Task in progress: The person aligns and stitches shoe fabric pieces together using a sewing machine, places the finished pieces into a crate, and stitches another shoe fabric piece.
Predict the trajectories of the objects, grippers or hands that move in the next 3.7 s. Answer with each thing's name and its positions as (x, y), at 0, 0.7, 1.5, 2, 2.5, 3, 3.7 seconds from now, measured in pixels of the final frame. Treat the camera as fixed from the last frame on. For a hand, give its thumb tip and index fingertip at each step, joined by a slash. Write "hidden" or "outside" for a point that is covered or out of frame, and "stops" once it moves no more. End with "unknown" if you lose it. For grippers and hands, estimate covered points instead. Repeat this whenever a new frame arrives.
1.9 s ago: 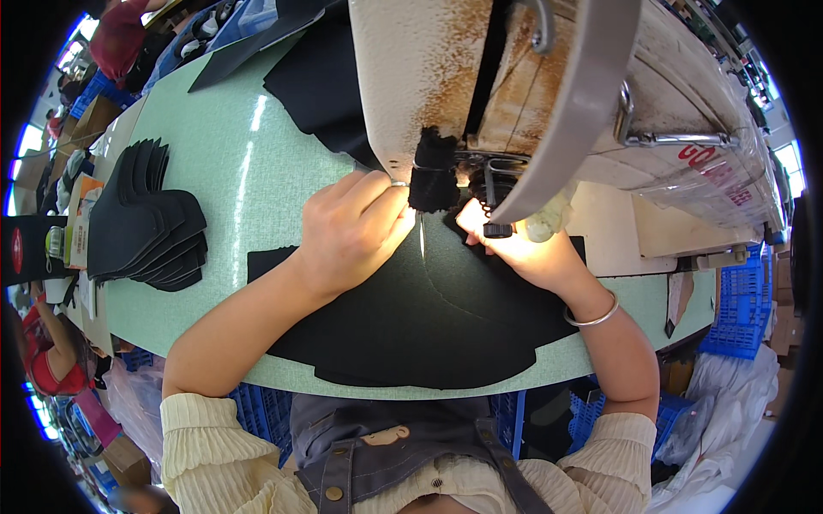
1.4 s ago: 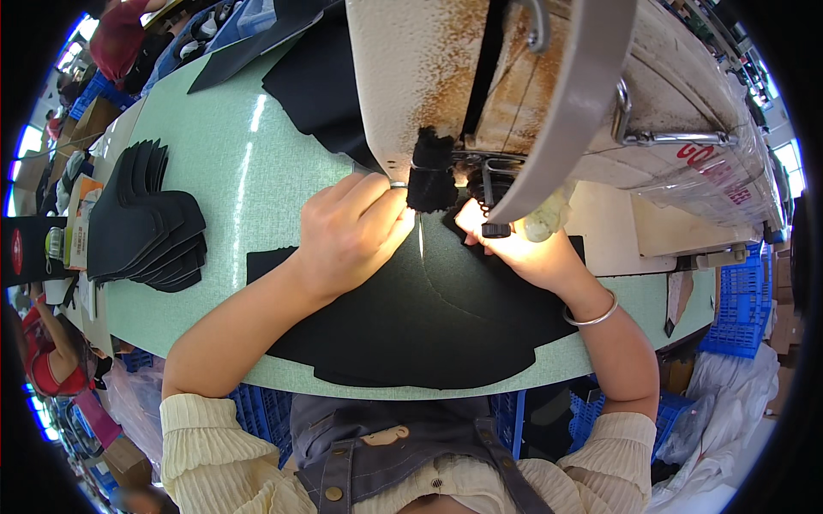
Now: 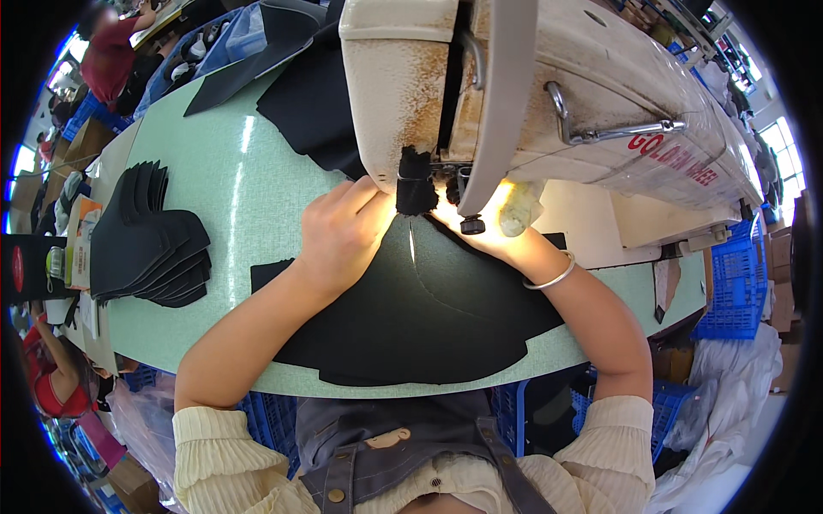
left hand: (385, 206)/(390, 193) (400, 220)/(396, 204) (398, 225)/(400, 201) (398, 234)/(392, 216) (404, 235)/(395, 219) (396, 251)/(389, 216) (390, 292)/(396, 234)
right hand: (429, 202)/(439, 201) (496, 228)/(501, 226) (457, 225)/(437, 207) (470, 255)/(434, 228) (488, 221)/(480, 211) (464, 245)/(447, 222) (469, 271)/(448, 249)

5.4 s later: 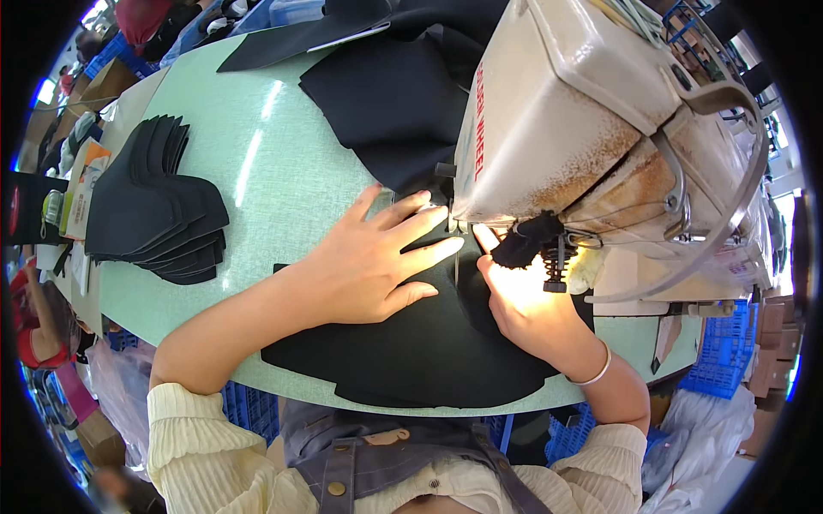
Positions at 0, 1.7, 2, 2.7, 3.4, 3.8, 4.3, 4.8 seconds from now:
right hand: (498, 286)/(481, 256) (496, 284)/(477, 256) (496, 282)/(477, 254) (496, 288)/(477, 258) (496, 290)/(476, 258) (503, 284)/(490, 256) (616, 231)/(620, 218) (611, 240)/(617, 241)

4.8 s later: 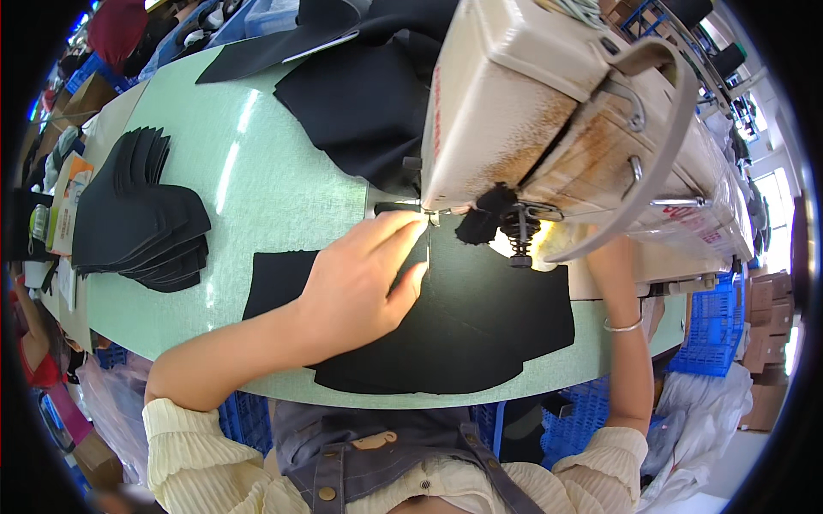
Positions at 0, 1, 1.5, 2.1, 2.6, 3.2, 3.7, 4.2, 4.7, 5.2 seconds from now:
left hand: (417, 274)/(417, 231) (414, 260)/(431, 222) (431, 319)/(437, 313) (437, 315)/(439, 309) stops
right hand: (585, 229)/(592, 229) (475, 241)/(488, 238) (476, 244)/(483, 242) (491, 246)/(478, 216) (491, 249)/(488, 230) (487, 246)/(470, 216) (477, 243)/(471, 213) (488, 247)/(473, 223) (474, 245)/(471, 220) (480, 269)/(498, 241)

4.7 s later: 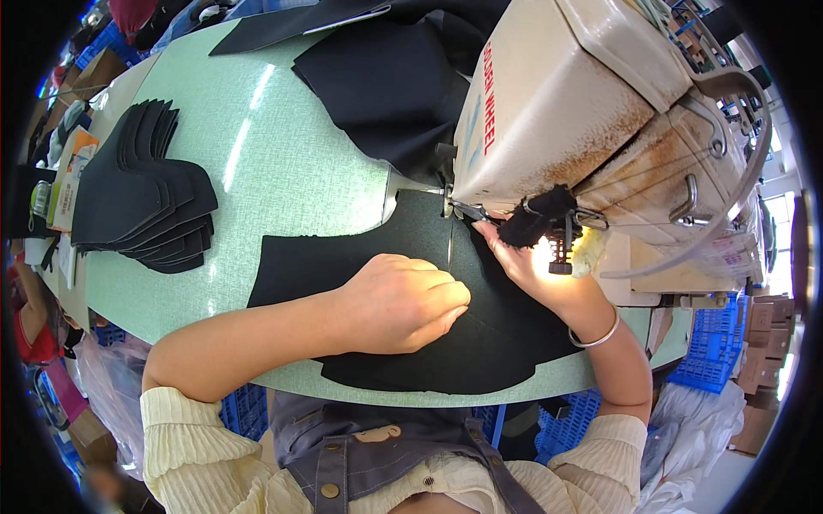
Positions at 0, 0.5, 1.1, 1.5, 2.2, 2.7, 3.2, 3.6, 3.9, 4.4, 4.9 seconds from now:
black shoe fabric piece with curved guide line: (431, 299) (431, 299) (430, 299) (431, 299) (435, 302) (432, 302) (431, 274) (433, 265) (432, 249) (432, 254) (437, 254)
black thread snips: (475, 212) (495, 218) (485, 217) (489, 215) (623, 248) stops
left hand: (453, 311)/(457, 305) (454, 311)/(457, 305) (453, 312)/(457, 304) (453, 311)/(457, 303) (417, 306)/(426, 271) (422, 324)/(431, 248) (415, 302)/(438, 236) (412, 291)/(436, 248) (399, 268)/(430, 241) (376, 311)/(423, 273) (398, 288)/(434, 265)
right hand: (493, 240)/(492, 214) (498, 265)/(519, 238) (509, 248)/(503, 231) (510, 248)/(502, 230) (544, 264)/(559, 243) (471, 290)/(467, 247) (474, 272)/(470, 227) (474, 264)/(466, 226) (494, 258)/(498, 249) (570, 408)/(577, 394) (484, 369)/(489, 347)

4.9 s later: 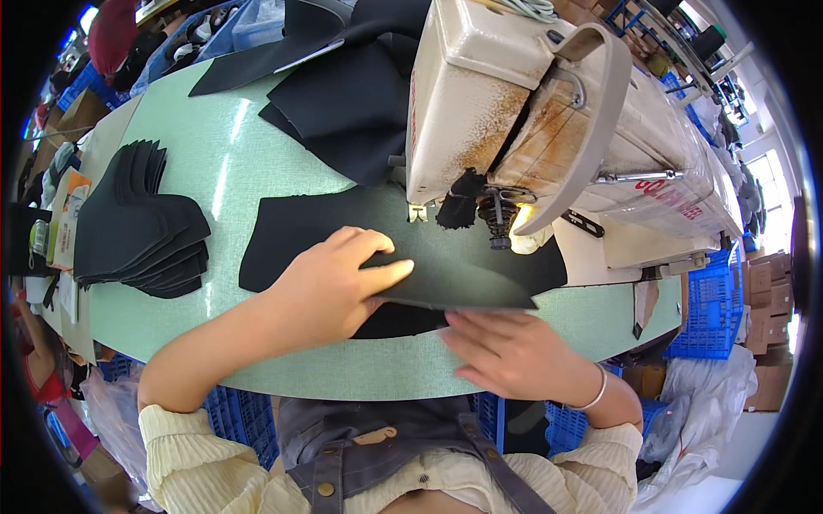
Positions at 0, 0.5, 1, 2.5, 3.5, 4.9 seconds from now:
black shoe fabric piece with curved guide line: (405, 254) (402, 255) (402, 246) (383, 234) (371, 206) (377, 174)
left hand: (375, 291)/(404, 265) (359, 306)/(410, 278) (379, 279)/(401, 252) (357, 273)/(407, 251) (370, 277)/(403, 244) (376, 263)/(399, 238)
right hand: (466, 357)/(465, 334) (514, 236)/(527, 226) (449, 337)/(433, 313) (466, 265)/(466, 257) (460, 284)/(452, 270) (457, 275)/(460, 268)

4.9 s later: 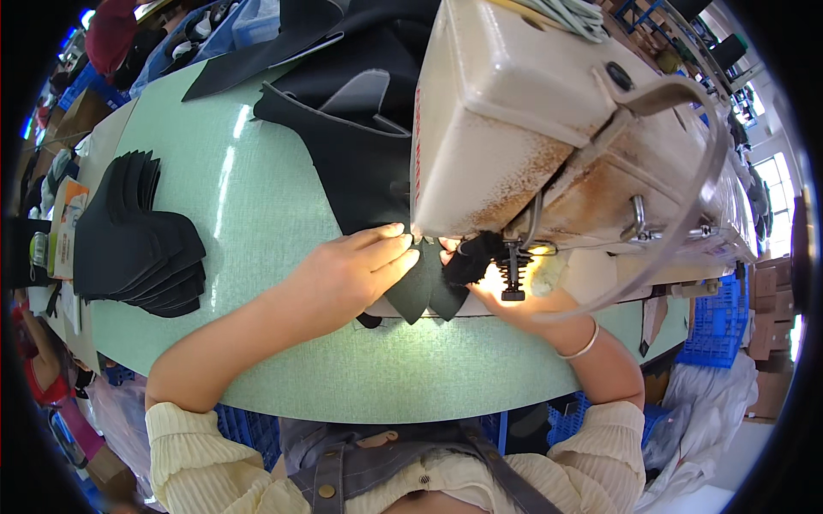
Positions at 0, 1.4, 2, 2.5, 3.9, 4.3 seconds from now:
black shoe fabric piece with curved guide line: (383, 186) (372, 151) (377, 146) (377, 145) hidden hidden
bundle of black and grey fabric pieces: hidden hidden hidden hidden (529, 388) (510, 387)
left hand: (382, 284)/(406, 258) (374, 260)/(392, 250) (381, 266)/(398, 250) (382, 261)/(401, 233) unknown
right hand: (466, 293)/(470, 286) (469, 284)/(453, 257) (457, 281)/(443, 253) (459, 282)/(443, 256) (508, 399)/(529, 394) (504, 387)/(516, 392)

